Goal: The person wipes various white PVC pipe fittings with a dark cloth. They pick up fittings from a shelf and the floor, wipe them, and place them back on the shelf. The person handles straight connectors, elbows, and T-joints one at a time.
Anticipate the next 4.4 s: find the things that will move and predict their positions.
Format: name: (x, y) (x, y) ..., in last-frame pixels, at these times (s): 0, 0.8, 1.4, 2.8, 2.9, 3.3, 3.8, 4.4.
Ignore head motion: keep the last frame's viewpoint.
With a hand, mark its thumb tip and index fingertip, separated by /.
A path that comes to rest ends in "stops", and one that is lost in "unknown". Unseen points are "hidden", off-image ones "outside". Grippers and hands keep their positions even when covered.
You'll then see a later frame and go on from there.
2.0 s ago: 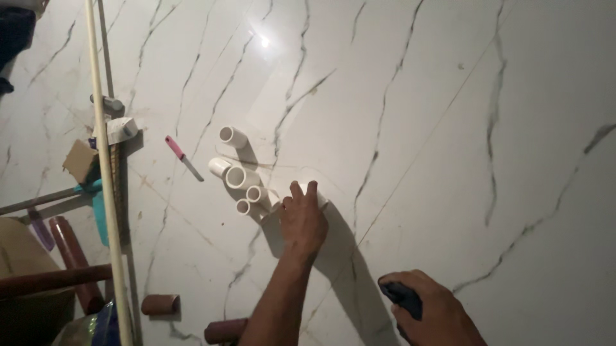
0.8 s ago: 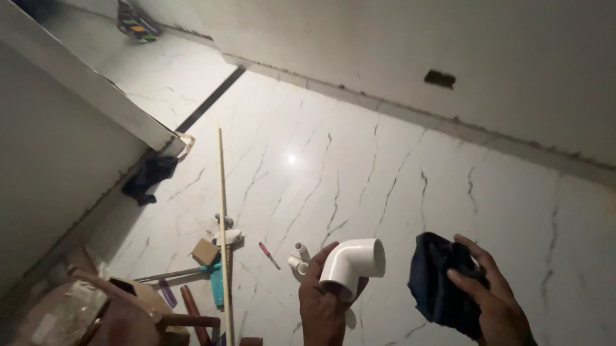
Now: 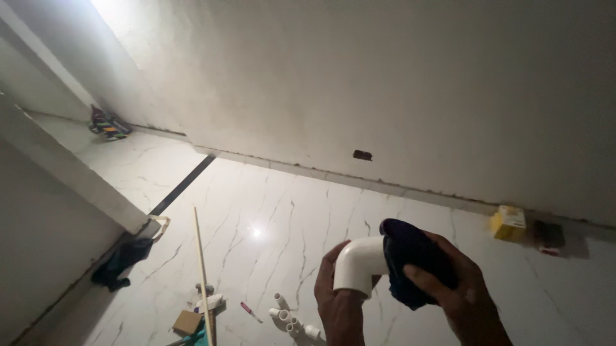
white PVC elbow fitting: (360, 259) (520, 339) outside outside outside outside outside outside
dark blue cloth: (414, 261) outside outside outside outside outside outside outside
left hand: (361, 277)/(350, 240) (503, 338)/(510, 303) outside outside outside outside outside outside
right hand: (407, 260)/(416, 242) outside/(521, 315) outside outside outside outside outside outside

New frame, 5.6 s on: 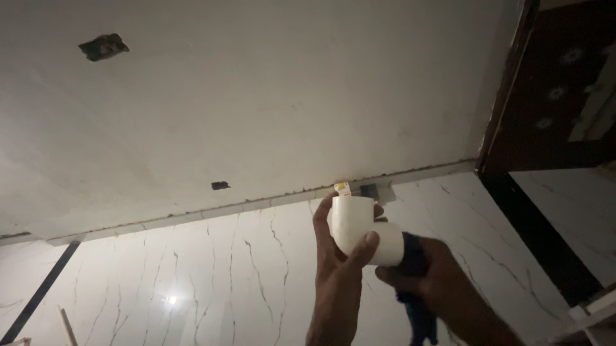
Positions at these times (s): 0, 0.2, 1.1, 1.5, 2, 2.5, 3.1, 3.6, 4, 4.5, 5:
white PVC elbow fitting: (362, 232) (369, 224) (370, 232) (377, 208) (357, 245) (330, 223) (371, 256) (394, 247) (372, 255) (379, 249) (399, 253)
dark blue cloth: (416, 284) (425, 280) (418, 292) (408, 277) (405, 294) (430, 268) (391, 245) (431, 311) (381, 234) (406, 249) (438, 314)
left hand: (376, 232)/(336, 195) (389, 238)/(347, 190) (379, 247)/(359, 218) (368, 222)/(369, 214) (360, 231)/(364, 230) (330, 231)/(336, 221) (372, 235)/(380, 233) (409, 241)/(387, 225) (351, 223)/(373, 237) (367, 222)/(378, 237) (403, 241)/(390, 233)
right hand: (380, 267)/(390, 259) (394, 236)/(398, 256) (399, 228)/(392, 250) (402, 221)/(399, 238) (374, 276)/(374, 263) (443, 217)/(423, 228) (392, 244)/(385, 230) (416, 213)/(402, 239) (381, 252)/(370, 223) (393, 224)/(387, 218) (427, 232)/(424, 230)

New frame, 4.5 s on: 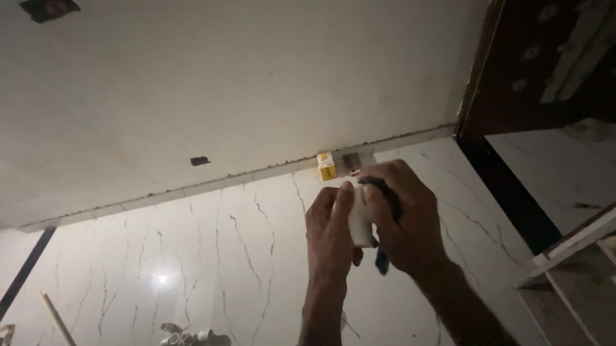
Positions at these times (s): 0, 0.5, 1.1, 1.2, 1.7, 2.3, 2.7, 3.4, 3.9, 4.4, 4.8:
white PVC elbow fitting: (359, 213) (378, 215) (376, 218) (371, 218) (373, 210) (357, 203) (370, 204) (359, 208) (371, 229) (376, 225) (392, 200)
dark blue cloth: (385, 211) (417, 272) (401, 278) (412, 288) (421, 278) (391, 283) (417, 292) (401, 228) (394, 273) (414, 270) (429, 250)
left hand: (346, 187)/(357, 202) (382, 203)/(369, 197) (383, 200)/(373, 206) (389, 206)/(367, 200) (389, 210)/(361, 182) (365, 196)/(344, 174) (393, 209)/(357, 172) (352, 189)/(355, 185) (380, 204)/(371, 213) (391, 212)/(371, 203) (413, 194)/(390, 175)
right hand: (371, 187)/(365, 182) (406, 195)/(404, 193) (411, 193)/(397, 203) (404, 193)/(400, 200) (402, 184)/(385, 200) (383, 203)/(386, 198) (388, 199)/(380, 206) (418, 180)/(395, 155) (393, 195)/(387, 203) (402, 185)/(399, 213) (427, 164)/(417, 180)

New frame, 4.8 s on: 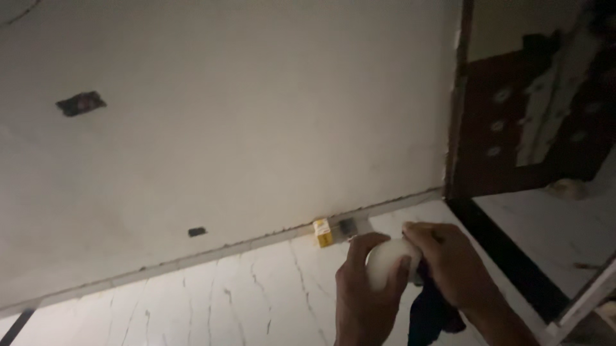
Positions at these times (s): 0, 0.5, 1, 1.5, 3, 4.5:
white PVC elbow fitting: (391, 261) (501, 230) outside outside outside outside
dark blue cloth: (431, 309) (523, 292) outside outside outside outside
left hand: (408, 256)/(387, 238) (536, 246)/(509, 209) outside outside outside outside
right hand: (419, 226)/(412, 241) (528, 199)/(521, 233) outside outside outside outside

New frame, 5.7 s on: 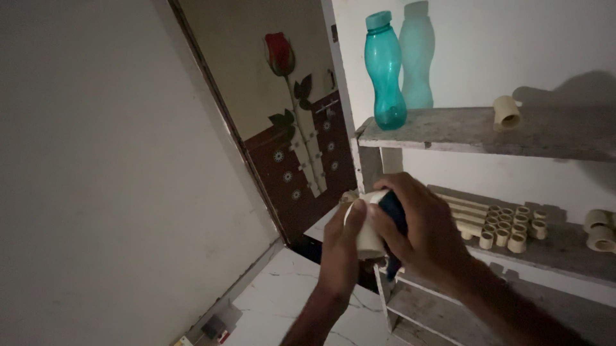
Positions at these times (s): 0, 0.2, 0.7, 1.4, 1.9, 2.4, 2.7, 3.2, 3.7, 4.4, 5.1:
white PVC elbow fitting: (368, 225) (372, 227) (339, 210) (352, 209) (367, 224) (377, 225) (414, 226) (486, 226) (489, 225) (502, 238) (546, 242)
dark blue cloth: (393, 221) (400, 223) (410, 247) (379, 253) (406, 271) (407, 271) (433, 283) (508, 297) (496, 295) (537, 312) (557, 336)
left hand: (356, 204)/(373, 213) (368, 204)/(382, 214) (330, 204)/(338, 205) (350, 211)/(363, 213) (389, 226)/(361, 197) (371, 205)/(369, 208) (412, 225)/(394, 213) (458, 217)/(445, 213) (449, 218)/(442, 221) (473, 238)/(457, 240) (522, 278)/(503, 266)
right hand: (375, 211)/(380, 190) (383, 205)/(383, 193) (420, 172)/(398, 195) (367, 226)/(378, 200) (397, 206)/(390, 213) (408, 225)/(401, 220) (433, 211)/(418, 225) (462, 259)/(445, 246) (471, 258)/(458, 249) (494, 285)/(498, 253) (518, 293)/(513, 291)

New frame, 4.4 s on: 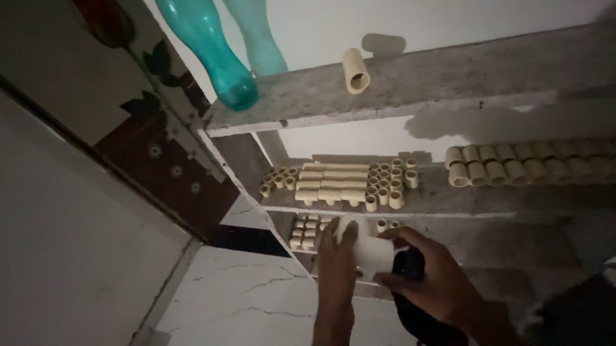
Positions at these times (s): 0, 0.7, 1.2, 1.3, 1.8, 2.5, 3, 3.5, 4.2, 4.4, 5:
white PVC elbow fitting: (366, 247) (420, 214) (403, 223) (401, 226) (403, 227) (401, 228) hidden hidden (407, 230) stops
dark blue cloth: (419, 293) (443, 284) (432, 291) (432, 292) (432, 289) (429, 271) (433, 268) (435, 272) (437, 307) (423, 325) outside
left hand: (353, 226)/(342, 224) (408, 241)/(394, 229) (399, 254)/(387, 246) (401, 259)/(388, 251) (412, 261)/(400, 251) (412, 260)/(405, 255) (414, 264)/(408, 259) (411, 264)/(406, 260) (415, 307)/(413, 305) (414, 320)/(409, 312) outside
right hand: (378, 277)/(380, 234) (408, 254)/(406, 248) (404, 256)/(409, 266) (405, 259)/(410, 268) (414, 260)/(416, 267) (419, 246)/(424, 259) (428, 236)/(435, 239) (433, 243)/(442, 239) (442, 313)/(433, 284) (419, 300)/(411, 304) outside/(301, 335)

